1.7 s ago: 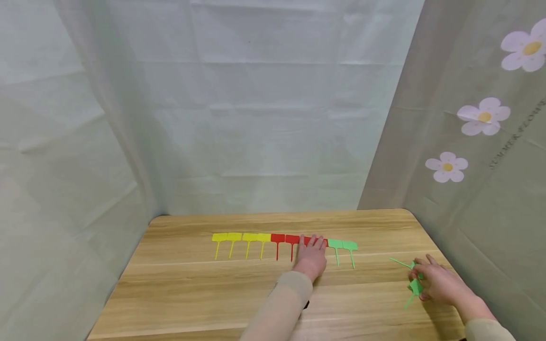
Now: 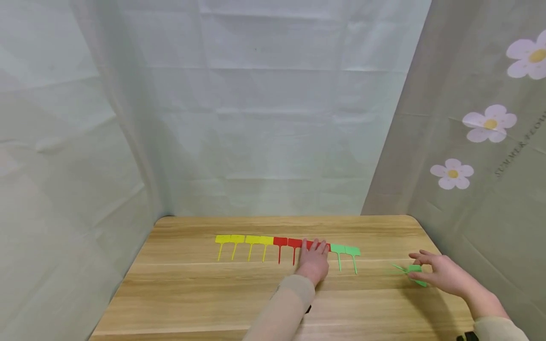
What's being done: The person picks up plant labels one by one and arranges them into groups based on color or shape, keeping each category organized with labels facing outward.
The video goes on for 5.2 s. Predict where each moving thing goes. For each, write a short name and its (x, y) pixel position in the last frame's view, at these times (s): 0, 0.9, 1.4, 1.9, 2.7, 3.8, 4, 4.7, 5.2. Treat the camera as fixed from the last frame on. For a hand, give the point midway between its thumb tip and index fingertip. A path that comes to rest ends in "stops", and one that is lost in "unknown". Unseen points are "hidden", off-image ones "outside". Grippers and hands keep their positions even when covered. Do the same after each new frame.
green T-shaped plant label: (413, 269) (397, 254) (391, 257) (382, 258) (371, 255) stops
right hand: (402, 273) (392, 258) (388, 256) (376, 254) (363, 250) (358, 248) (358, 248) (368, 250) (395, 258)

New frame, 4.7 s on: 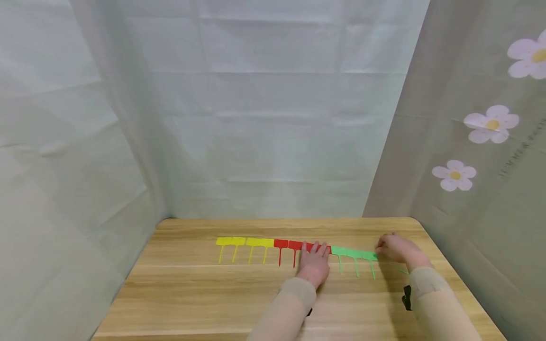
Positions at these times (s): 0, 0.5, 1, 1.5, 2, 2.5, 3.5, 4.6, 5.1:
green T-shaped plant label: (421, 280) (421, 280) (421, 280) (422, 280) (422, 279) (422, 279) (422, 279) (420, 275) (420, 262)
right hand: (369, 252) (397, 260) (413, 273) (412, 279) (413, 281) (416, 281) (416, 284) (412, 278) (413, 264)

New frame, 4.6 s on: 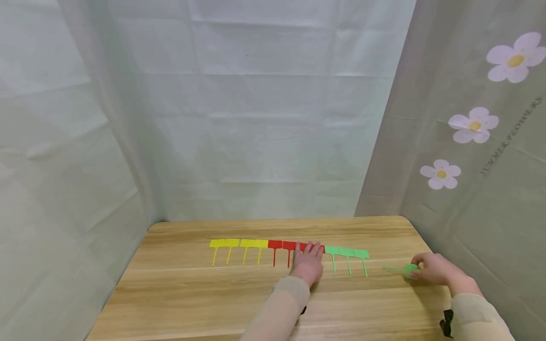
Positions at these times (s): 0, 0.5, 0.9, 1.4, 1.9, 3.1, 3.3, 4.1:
green T-shaped plant label: (409, 271) (409, 258) (409, 254) (403, 253) (397, 255) (377, 257) (377, 258) hidden
right hand: (402, 274) (403, 261) (403, 254) (396, 252) (390, 251) (366, 252) (366, 251) unknown

